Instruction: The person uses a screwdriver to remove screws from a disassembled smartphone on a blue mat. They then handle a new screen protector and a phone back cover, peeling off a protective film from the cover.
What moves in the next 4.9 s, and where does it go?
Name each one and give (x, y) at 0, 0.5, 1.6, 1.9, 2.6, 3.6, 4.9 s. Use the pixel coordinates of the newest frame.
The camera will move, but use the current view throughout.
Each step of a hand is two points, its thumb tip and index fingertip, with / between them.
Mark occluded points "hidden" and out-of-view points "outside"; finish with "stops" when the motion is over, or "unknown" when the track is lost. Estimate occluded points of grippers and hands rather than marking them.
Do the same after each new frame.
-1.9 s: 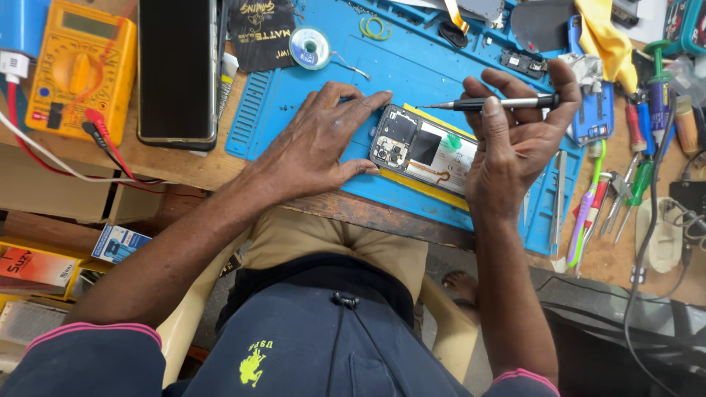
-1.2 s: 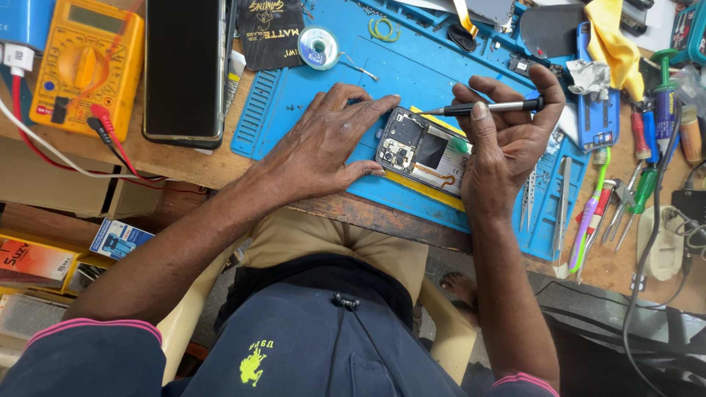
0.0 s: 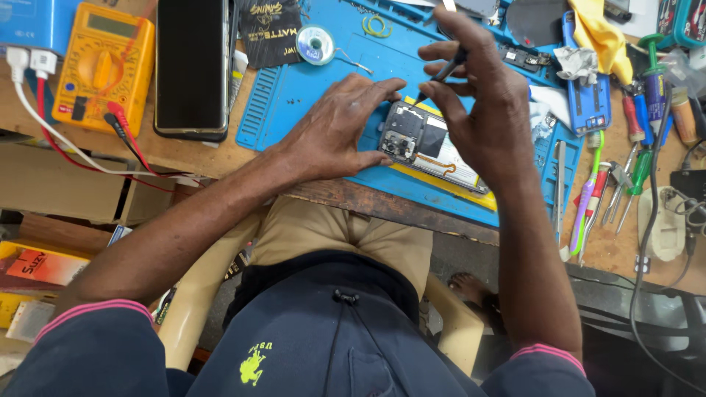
black and silver precision screwdriver: (443, 73) (458, 88) (527, 115) hidden hidden (532, 151) (532, 151)
disassembled smartphone: (435, 147) (444, 152) (441, 136) (455, 106) (474, 83) (477, 67) (479, 66)
left hand: (387, 166)/(403, 82) (396, 169)/(417, 93) (389, 143)/(417, 83) (415, 91)/(421, 38) (450, 90)/(455, 71) (437, 129)/(442, 119) (440, 100)/(451, 93)
right hand: (427, 84)/(447, 22) (436, 91)/(466, 37) (505, 134)/(520, 104) (478, 136)/(486, 117) (473, 125)/(483, 99) (449, 137)/(480, 91) (463, 124)/(514, 80)

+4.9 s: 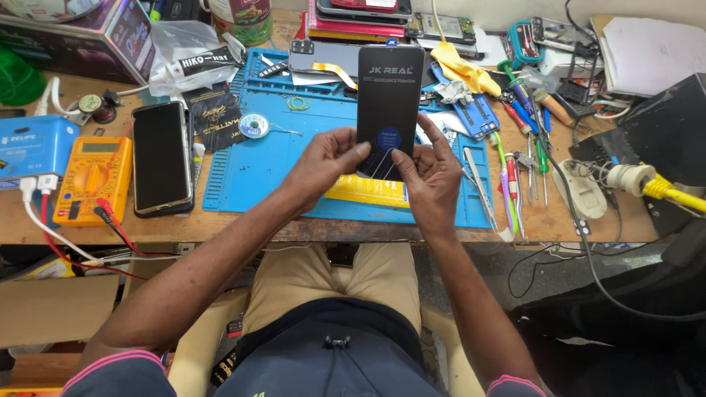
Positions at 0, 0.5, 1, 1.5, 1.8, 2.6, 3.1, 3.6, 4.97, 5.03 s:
disassembled smartphone: (388, 112) (376, 121) (383, 77) (365, 98) (367, 101) (366, 102) (368, 98) (358, 83) (420, 60) (422, 59)
left hand: (369, 144)/(378, 137) (359, 102)/(369, 88) (362, 35)/(382, 34) (330, 65)/(384, 66) (331, 70)/(383, 71) (331, 71)/(383, 73) (332, 71)/(385, 72) (320, 53)/(376, 53) (389, 119)/(399, 104) (389, 116)/(401, 103)
right hand: (392, 156)/(419, 116) (386, 160)/(411, 120) (394, 114)/(415, 73) (382, 133)/(398, 94) (383, 138)/(398, 101) (383, 139)/(398, 102) (384, 139)/(400, 101) (377, 135)/(386, 102) (420, 108)/(425, 91) (421, 108)/(425, 91)

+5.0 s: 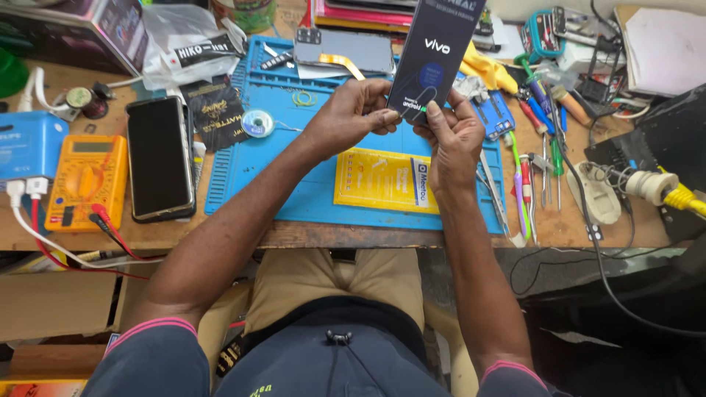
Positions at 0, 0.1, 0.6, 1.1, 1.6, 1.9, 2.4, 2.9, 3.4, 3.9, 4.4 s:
disassembled smartphone: (435, 53) (436, 52) (380, 79) (387, 165) (386, 178) (356, 174) stops
left hand: (398, 114)/(409, 98) (398, 111)/(410, 97) (347, 36)/(412, 40) (356, 110)/(350, 79) (366, 200)/(380, 166) (368, 212)/(378, 162) (357, 224)/(353, 157) (358, 219)/(365, 166) (343, 202)/(356, 166) unknown
right hand: (431, 104)/(436, 84) (432, 104)/(437, 84) (403, 125)/(404, 106) (445, 178)/(431, 168) (418, 206)/(430, 166) (417, 224)/(449, 177) (377, 221)/(405, 163) (374, 225)/(397, 171) (376, 212)/(390, 168) unknown

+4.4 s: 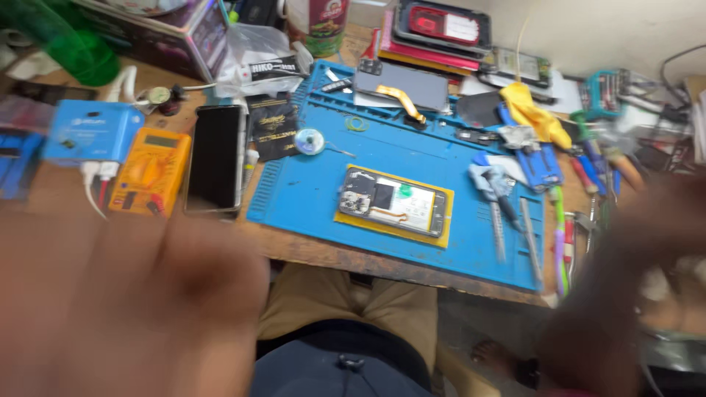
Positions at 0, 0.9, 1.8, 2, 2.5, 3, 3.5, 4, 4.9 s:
grey phone back cover: (402, 85) (423, 58) (430, 89) (421, 100) (437, 133) (444, 128) (465, 134) (461, 137) (464, 165)
left hand: (183, 304)/(120, 276) (388, 38)/(406, 35) (390, 98)/(451, 92) (378, 90)/(435, 76) (436, 111)/(466, 102) (448, 104)/(475, 102) (475, 108)/(497, 107) (468, 116)/(491, 114) (473, 145)/(487, 148)

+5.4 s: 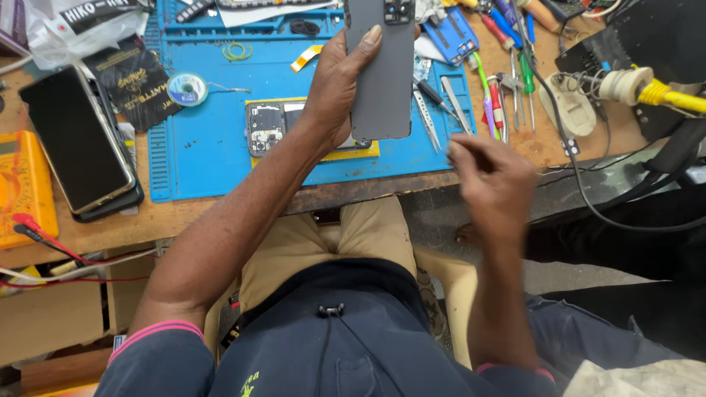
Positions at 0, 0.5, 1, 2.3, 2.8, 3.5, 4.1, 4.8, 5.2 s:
grey phone back cover: (382, 71) (383, 67) (386, 63) (407, 115) (405, 120) (402, 124) (402, 128) (400, 135) (398, 143)
left hand: (377, 33)/(396, 26) (379, 39)/(399, 38) (381, 45)/(393, 50) (390, 47)/(409, 58) (404, 57)/(407, 72) (398, 70)/(393, 76) (396, 78)/(396, 77) (405, 105)/(411, 88) (407, 110)/(414, 95)
right hand: (453, 151)/(454, 134) (421, 98)/(420, 109) (419, 107)/(419, 114) (437, 67)/(436, 51) (440, 73)/(443, 55) (437, 80)/(442, 61) (436, 86)/(441, 68) (415, 82)/(419, 67) (418, 87)/(418, 75)

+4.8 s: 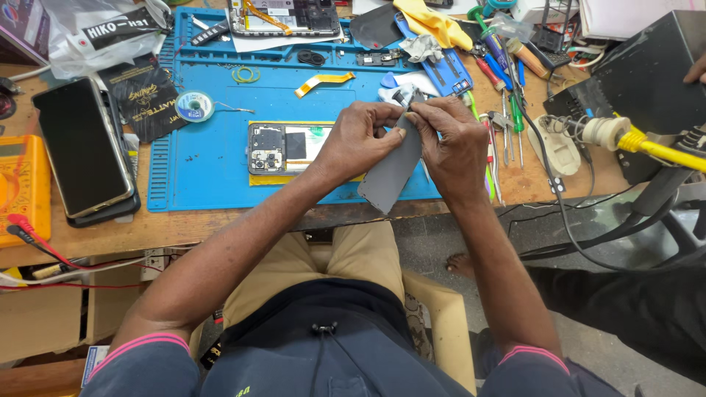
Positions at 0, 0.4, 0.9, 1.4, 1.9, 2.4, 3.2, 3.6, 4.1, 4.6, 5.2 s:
left hand: (402, 134)/(408, 119) (403, 139)/(411, 126) (403, 138)/(413, 114) (403, 138)/(415, 116) (402, 138)/(414, 120) (404, 133)/(415, 117) (403, 125)/(414, 102) (402, 123)/(414, 99) (405, 129)/(416, 105) (407, 134)/(418, 112) (406, 146)/(423, 115)
right hand: (412, 114)/(416, 100) (415, 119)/(415, 107) (414, 117)/(414, 108) (413, 114)/(412, 103) (414, 112)/(414, 102) (413, 116)/(412, 107) (418, 96)/(424, 98) (420, 99)/(416, 88) (441, 71)/(446, 78) (490, 116)/(498, 111) (424, 114)/(421, 102)

